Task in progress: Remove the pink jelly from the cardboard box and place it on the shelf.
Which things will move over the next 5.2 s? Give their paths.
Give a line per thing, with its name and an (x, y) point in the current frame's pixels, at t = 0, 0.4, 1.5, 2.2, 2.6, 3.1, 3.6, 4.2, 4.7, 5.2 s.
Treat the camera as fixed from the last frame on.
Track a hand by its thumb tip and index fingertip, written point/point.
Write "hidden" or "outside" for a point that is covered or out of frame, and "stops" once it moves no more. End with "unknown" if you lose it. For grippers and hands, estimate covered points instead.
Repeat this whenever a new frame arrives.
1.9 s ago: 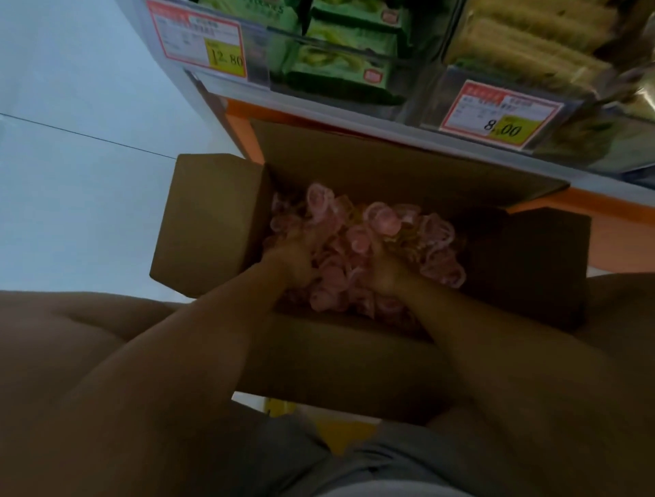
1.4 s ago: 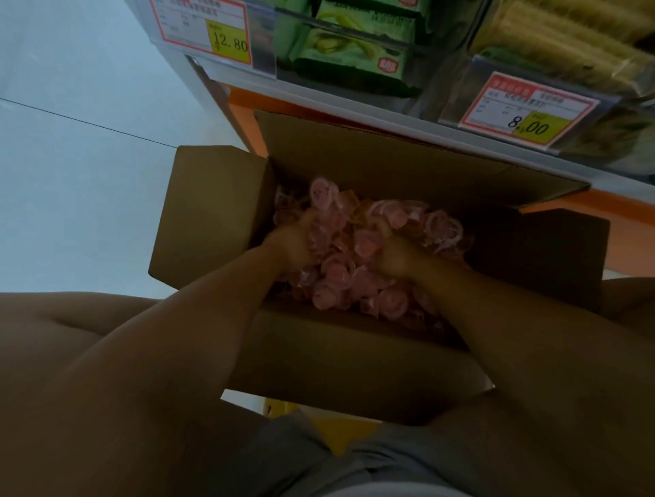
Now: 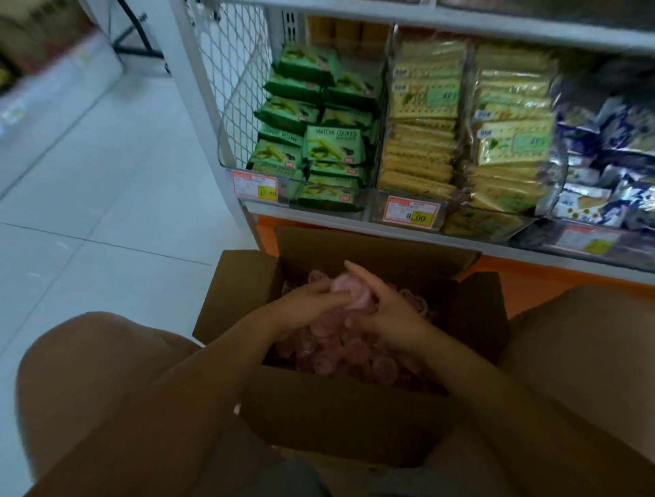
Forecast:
handful of pink jelly cups: (346, 300) (330, 236) outside outside outside outside outside outside outside outside
left hand: (356, 295)/(359, 291) (342, 227)/(346, 226) outside outside outside outside outside outside outside outside
right hand: (346, 322)/(347, 265) (334, 248)/(330, 198) outside outside outside outside outside outside outside outside

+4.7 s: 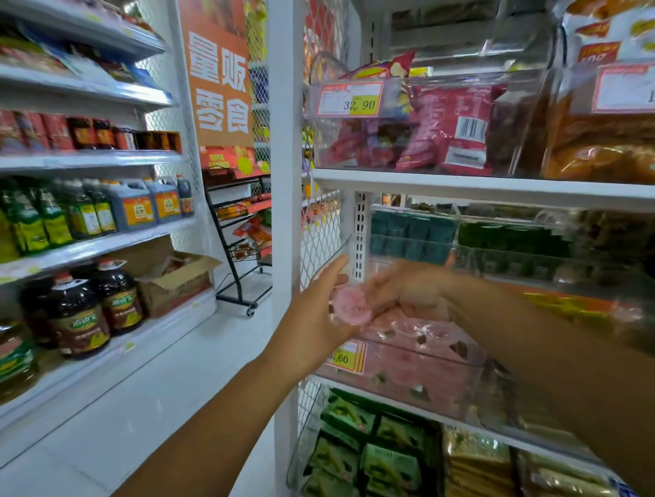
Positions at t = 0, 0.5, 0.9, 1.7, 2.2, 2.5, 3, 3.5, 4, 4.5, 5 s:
handful of pink jelly cups: (350, 304) (344, 316) hidden hidden hidden hidden hidden hidden hidden hidden hidden
handful of pink jelly cups: hidden hidden hidden outside outside outside outside outside outside outside (369, 461)
left hand: (370, 322)/(349, 250) (319, 343)/(323, 328) (317, 347)/(324, 322) outside outside outside outside outside outside outside (370, 487)/(361, 431)
right hand: (359, 308)/(354, 308) (348, 321)/(354, 321) (354, 288)/(361, 285) outside outside outside outside outside outside outside (402, 484)/(398, 476)

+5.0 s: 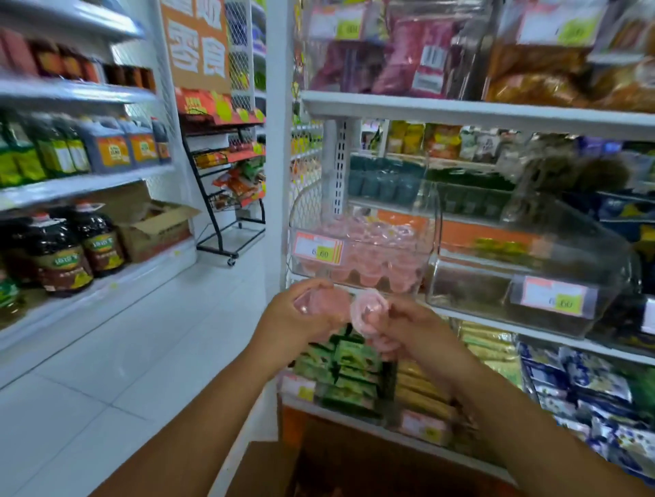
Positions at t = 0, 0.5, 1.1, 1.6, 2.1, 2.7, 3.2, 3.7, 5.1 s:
handful of pink jelly cups: (343, 307) (301, 201) (301, 197) (310, 197) (328, 194) (355, 207) (335, 207) (333, 204) (316, 208)
left hand: (343, 322)/(337, 288) (324, 211)/(309, 183) (322, 210)/(311, 182) (333, 212)/(320, 182) (351, 205)/(337, 174) (367, 215)/(352, 194) (346, 215)/(347, 196) (347, 212)/(346, 193) (329, 223)/(320, 195)
right hand: (365, 317)/(363, 318) (357, 215)/(369, 223) (367, 216)/(370, 219) (384, 239)/(375, 236) (357, 197)/(358, 209) (370, 200)/(362, 201) (409, 236)/(395, 234) (395, 227)/(376, 225) (336, 210)/(342, 211)

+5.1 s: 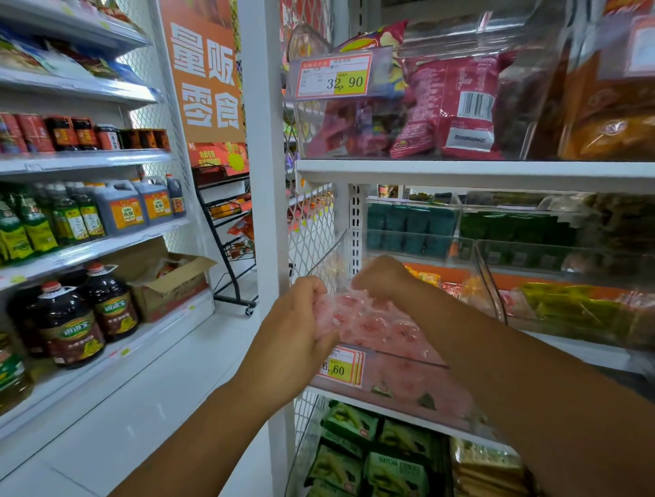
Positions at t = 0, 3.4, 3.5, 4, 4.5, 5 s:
left hand: (344, 329)/(330, 293) outside outside outside outside outside
right hand: (354, 289)/(362, 288) outside outside outside outside outside

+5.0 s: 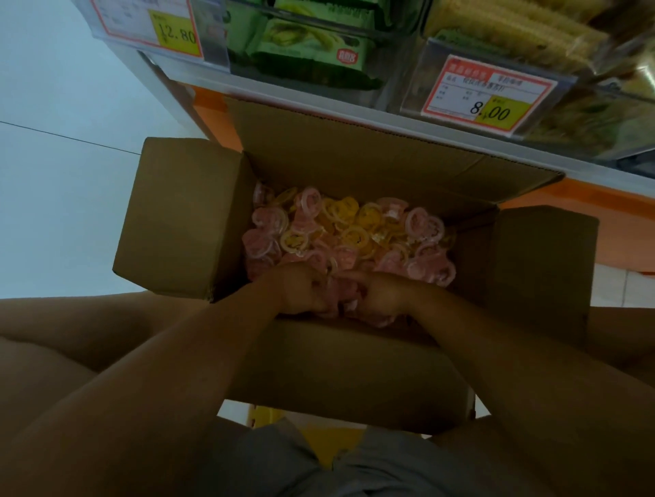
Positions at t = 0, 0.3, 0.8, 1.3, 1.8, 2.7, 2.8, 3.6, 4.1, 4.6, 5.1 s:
handful of pink jelly cups: (343, 292) (332, 285) (360, 279) (369, 224) hidden hidden hidden hidden hidden hidden hidden
left hand: (337, 308)/(323, 299) (319, 296)/(312, 283) (367, 289)/(356, 260) (337, 207)/(366, 188) unknown
right hand: (349, 306)/(332, 272) (349, 294)/(343, 273) (365, 281)/(358, 278) (397, 202)/(377, 189) unknown

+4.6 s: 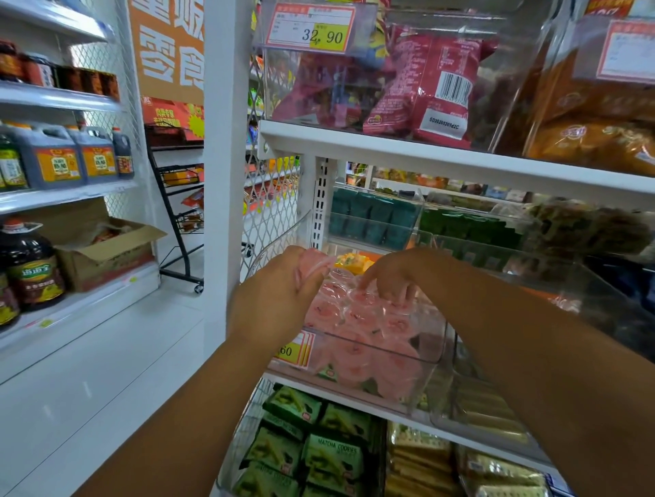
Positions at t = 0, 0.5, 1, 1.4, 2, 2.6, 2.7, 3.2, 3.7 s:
handful of pink jelly cups: (313, 266) (313, 269) (319, 268) (308, 271) (300, 269) (303, 264) (312, 264) (299, 285) (302, 281)
left hand: (324, 264)/(312, 253) (325, 268)/(311, 255) (326, 264)/(310, 267) (322, 268)/(302, 255) (301, 274)/(294, 275) (312, 253)/(304, 222) (325, 266)/(295, 219) (301, 311)/(309, 236) (316, 301)/(305, 230)
right hand: (397, 294)/(359, 285) (399, 301)/(383, 297) (343, 277)/(316, 249) (331, 239)/(326, 234) (314, 275)/(321, 275) (313, 265)/(304, 262) (327, 255)/(326, 252) (349, 280)/(354, 282) (314, 262)/(311, 272)

